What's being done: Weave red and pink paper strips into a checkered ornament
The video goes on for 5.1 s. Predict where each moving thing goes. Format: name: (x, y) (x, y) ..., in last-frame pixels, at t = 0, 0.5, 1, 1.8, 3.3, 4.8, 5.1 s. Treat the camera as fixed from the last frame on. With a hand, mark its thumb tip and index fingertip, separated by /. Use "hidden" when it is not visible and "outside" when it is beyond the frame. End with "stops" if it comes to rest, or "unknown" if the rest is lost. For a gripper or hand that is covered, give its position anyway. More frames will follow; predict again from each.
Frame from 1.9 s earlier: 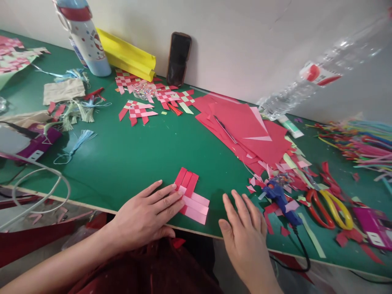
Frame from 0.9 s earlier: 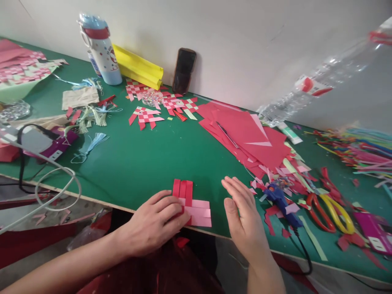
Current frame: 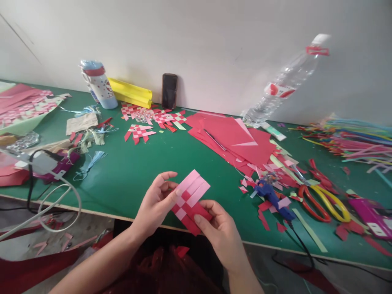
red and pink woven paper ornament: (191, 203) (190, 215) (189, 217) (190, 223) (196, 205) (198, 203) (199, 204)
left hand: (181, 188)/(176, 176) (189, 197)/(183, 180) (185, 191)/(181, 179) (185, 210)/(183, 184) (170, 195)/(164, 204) (194, 250)/(203, 213) (193, 251)/(203, 213)
right hand: (195, 213)/(195, 208) (198, 200)/(196, 205) (196, 200)/(195, 208) (196, 201)/(196, 191) (294, 215)/(293, 206) (208, 199)/(206, 183) (209, 198)/(209, 180)

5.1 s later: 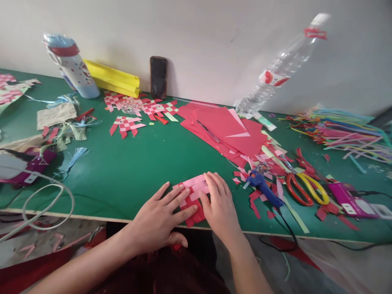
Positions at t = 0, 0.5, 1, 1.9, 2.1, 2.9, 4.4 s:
red and pink woven paper ornament: (194, 198) (192, 198) (192, 198) (198, 200) (197, 203) (189, 187) (187, 188)
left hand: (188, 246)/(198, 207) (170, 203)/(176, 190) (170, 189)/(172, 182) (184, 192)/(185, 186) (188, 197)/(185, 181) (157, 173)/(162, 164) (138, 92)/(139, 95)
right hand: (204, 191)/(204, 174) (259, 205)/(247, 211) (259, 219)/(267, 210) (212, 195)/(219, 177) (205, 192)/(211, 174) (192, 177)/(198, 164) (205, 174)/(205, 168)

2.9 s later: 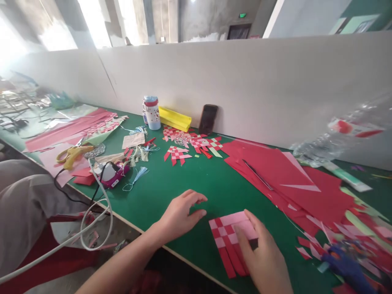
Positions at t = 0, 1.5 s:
left hand: (203, 211)/(207, 202) (191, 132)/(191, 134)
right hand: (239, 228)/(244, 212) (254, 229)/(253, 220)

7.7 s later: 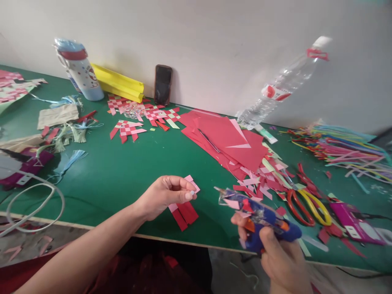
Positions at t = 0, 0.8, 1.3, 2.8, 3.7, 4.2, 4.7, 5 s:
blue hot glue gun: (265, 220) (236, 218) (237, 218) (239, 220) (260, 196) (252, 203) (254, 206) (254, 206)
small clear rhinestone: (195, 195) (193, 195) (194, 195) (194, 195) (166, 191) stops
left hand: (194, 195)/(194, 193) (196, 197)/(194, 193) (197, 198)/(194, 194) (196, 197)/(195, 194) (163, 190)/(166, 193) stops
right hand: (261, 225)/(246, 214) (238, 225)/(232, 210) (234, 225)/(235, 206) (235, 226)/(237, 208) (245, 197)/(263, 183) (243, 206)/(259, 183) (253, 211)/(267, 191) (199, 205)/(193, 192)

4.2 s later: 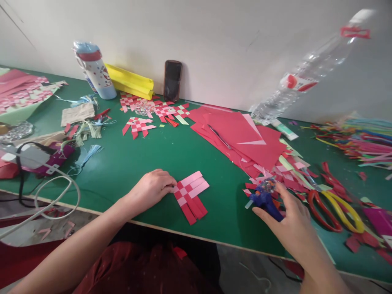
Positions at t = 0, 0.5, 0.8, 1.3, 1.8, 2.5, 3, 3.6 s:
red and pink woven paper ornament: (190, 195) (190, 195) (190, 195) (179, 191) stops
left hand: (173, 185)/(176, 189) (175, 186)/(178, 189) (172, 185)/(178, 187) (166, 181)/(174, 183) (168, 181)/(176, 185) (165, 179)/(175, 179) (159, 175)/(166, 161) (159, 176)/(168, 163)
right hand: (256, 205)/(275, 182) (269, 210)/(285, 189) (208, 201)/(202, 187) (182, 183)/(177, 180) (180, 183)/(175, 181) (182, 181)/(176, 180) (188, 185)/(173, 183) (189, 185)/(173, 183)

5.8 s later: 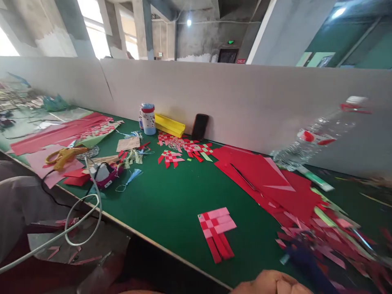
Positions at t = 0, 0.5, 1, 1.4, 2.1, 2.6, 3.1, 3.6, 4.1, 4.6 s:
red and pink woven paper ornament: (216, 229) (216, 229) (216, 229) (216, 229) (216, 227) (208, 223) (210, 227) (236, 246) (237, 252) (225, 239)

